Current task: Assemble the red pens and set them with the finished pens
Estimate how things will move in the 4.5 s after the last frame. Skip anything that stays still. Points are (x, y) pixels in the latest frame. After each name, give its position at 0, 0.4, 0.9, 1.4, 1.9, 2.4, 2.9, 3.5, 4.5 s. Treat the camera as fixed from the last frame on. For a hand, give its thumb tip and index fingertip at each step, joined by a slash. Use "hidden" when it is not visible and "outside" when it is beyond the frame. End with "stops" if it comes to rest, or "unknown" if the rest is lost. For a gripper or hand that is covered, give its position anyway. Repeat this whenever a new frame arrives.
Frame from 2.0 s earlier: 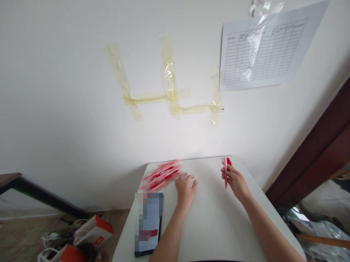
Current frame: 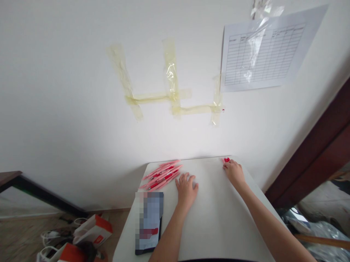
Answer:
translucent red pen with grip section: hidden hidden hidden hidden hidden (171, 173) (200, 182) (201, 182) (205, 180)
left hand: (195, 185)/(195, 178) (195, 185)/(195, 178) (195, 188)/(197, 179) (161, 183)/(164, 181) (158, 184)/(159, 187) (170, 176)/(173, 179) (198, 181)/(199, 183) (200, 182)/(200, 182) (197, 181)/(200, 181)
right hand: (226, 166)/(225, 168) (216, 173)/(212, 171) (213, 183)/(208, 179) (213, 182)/(208, 179) (213, 183)/(208, 180) (213, 183)/(208, 179) (213, 183)/(208, 180) (207, 181)/(204, 180) (212, 178)/(210, 181)

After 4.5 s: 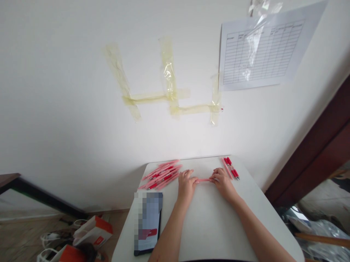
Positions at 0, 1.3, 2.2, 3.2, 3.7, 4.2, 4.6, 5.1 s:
left hand: (197, 181)/(199, 181) (194, 180)/(199, 179) (199, 179)/(203, 176) (197, 179)/(199, 172) (196, 178)/(199, 177) (194, 178)/(199, 175) (197, 179)/(199, 174) (197, 179)/(199, 177)

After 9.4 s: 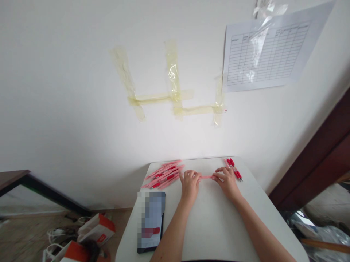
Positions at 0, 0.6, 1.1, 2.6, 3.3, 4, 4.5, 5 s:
translucent red pen with grip section: (208, 178) (209, 177) (212, 175) (216, 173) (213, 178) (216, 174) stops
thin white pen refill: hidden hidden (205, 175) (207, 173) (205, 178) (196, 172) (193, 175) (196, 172)
translucent red pen barrel: hidden (199, 176) (196, 175) (184, 173) hidden hidden hidden hidden
left hand: (198, 180)/(202, 177) (198, 178)/(201, 176) (195, 177)/(198, 176) (183, 177)/(184, 174) (200, 180)/(201, 179) (188, 177)/(190, 176) (187, 178)/(189, 176) (203, 184)/(204, 182)

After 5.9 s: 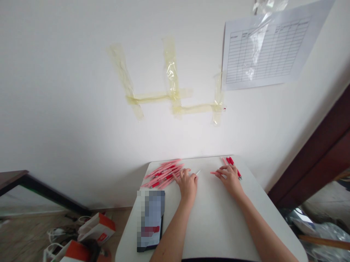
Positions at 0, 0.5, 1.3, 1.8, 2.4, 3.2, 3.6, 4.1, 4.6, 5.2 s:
left hand: (196, 178)/(197, 179) (188, 176)/(189, 175) (188, 177)/(189, 177) (198, 182)/(198, 183) (198, 182)/(198, 183) (197, 181)/(197, 182) (189, 177)/(190, 177) (191, 177)/(191, 177) (192, 177)/(191, 177) (196, 176)/(196, 174)

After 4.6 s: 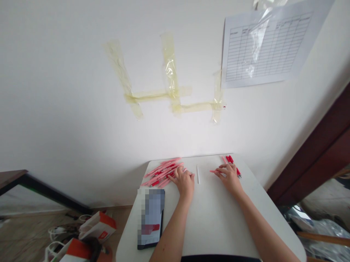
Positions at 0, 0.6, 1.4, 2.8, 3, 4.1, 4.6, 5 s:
translucent red pen with grip section: (214, 171) (213, 172) (206, 178) stops
translucent red pen barrel: hidden hidden hidden (183, 171) (183, 171) (199, 173) (203, 176) (204, 172)
left hand: (192, 175)/(191, 176) (196, 174)/(196, 173) (200, 177)/(201, 176) (180, 175)/(180, 173) (180, 175)/(180, 172) (196, 175)/(196, 175) (203, 178)/(203, 178) (195, 175)/(194, 172)
right hand: (216, 172)/(215, 171) (213, 173)/(213, 171) (211, 177)/(209, 178) (209, 176)/(213, 179) (208, 176)/(212, 179) (212, 173)/(211, 172) (209, 176)/(208, 176) (213, 172)/(212, 171)

